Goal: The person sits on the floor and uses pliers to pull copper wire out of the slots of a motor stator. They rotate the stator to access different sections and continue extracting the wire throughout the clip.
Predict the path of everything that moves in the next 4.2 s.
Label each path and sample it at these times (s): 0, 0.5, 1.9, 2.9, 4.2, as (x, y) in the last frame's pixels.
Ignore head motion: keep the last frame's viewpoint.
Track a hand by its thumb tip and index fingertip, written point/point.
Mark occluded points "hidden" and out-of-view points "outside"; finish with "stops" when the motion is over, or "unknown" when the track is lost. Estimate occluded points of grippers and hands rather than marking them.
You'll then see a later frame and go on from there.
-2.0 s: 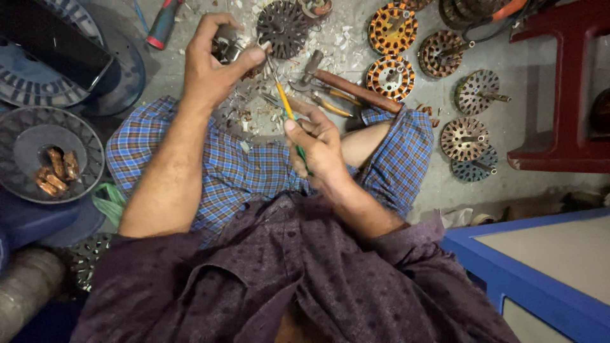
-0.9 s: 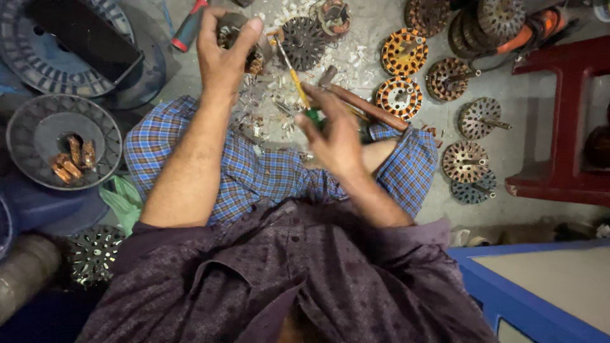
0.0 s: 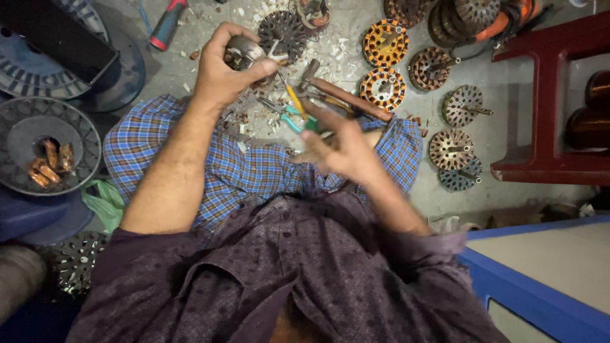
metal ring motor stator: (246, 57) (240, 49) (266, 80) (254, 63) (254, 72)
green and yellow screwdriver: (295, 101) (268, 80) (322, 99) (292, 91) (322, 96)
copper coil piece with white insulation: hidden hidden (291, 91) (279, 49) (278, 80)
left hand: (271, 69)/(253, 43) (269, 46)/(233, 26) (282, 110)/(274, 58) (285, 70)/(248, 42) (274, 101)/(265, 52)
right hand: (306, 131)/(305, 103) (261, 96)/(271, 80) (338, 119)/(339, 98) (294, 110)/(297, 87) (350, 114)/(341, 92)

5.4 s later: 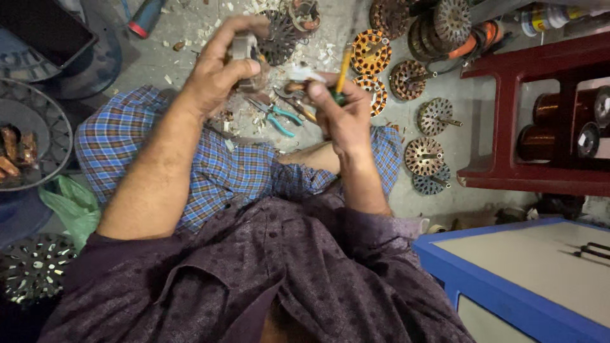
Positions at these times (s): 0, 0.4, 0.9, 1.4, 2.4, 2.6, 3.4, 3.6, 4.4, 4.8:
metal ring motor stator: (246, 59) (256, 74) (235, 67) (241, 64) (245, 47) (229, 47) (228, 42) (231, 49) (267, 50) (220, 48)
green and yellow screwdriver: (343, 72) (321, 73) (341, 73) (336, 78) outside outside (292, 108) (301, 110) (311, 116) (282, 111)
left hand: (262, 71)/(262, 32) (277, 82)/(274, 66) (256, 55)/(240, 30) (262, 43)/(258, 33) (235, 21)/(243, 18) (215, 12)/(224, 6) (235, 39)/(226, 9) (256, 60)/(235, 18) (290, 76)/(265, 41) (247, 67)/(227, 33)
right hand: (316, 87)/(312, 83) (300, 89)/(301, 84) (311, 89)/(309, 86) (294, 92)/(297, 78) unknown

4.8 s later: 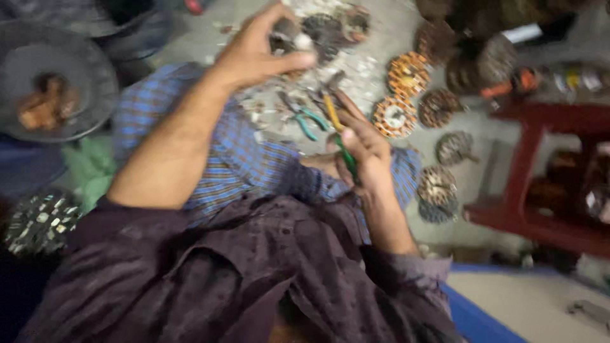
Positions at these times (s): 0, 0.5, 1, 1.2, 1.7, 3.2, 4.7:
metal ring motor stator: (288, 40) (306, 34) (306, 32) (292, 42) (306, 55) (310, 61) (300, 50)
green and yellow screwdriver: (333, 113) (337, 110) (323, 106) (335, 103) (337, 120) (364, 79) (341, 127)
left hand: (309, 64)/(297, 27) (329, 55)/(310, 23) (330, 52)/(313, 19) (317, 51)/(296, 28) (326, 72)/(310, 46) (326, 41)/(320, 41) (316, 44)/(310, 31)
right hand: (347, 129)/(338, 104) (346, 135)/(343, 112) (329, 121)/(329, 102) (349, 126)/(336, 120) (347, 140)/(338, 118) (330, 110)/(354, 90) (356, 148)/(344, 133)

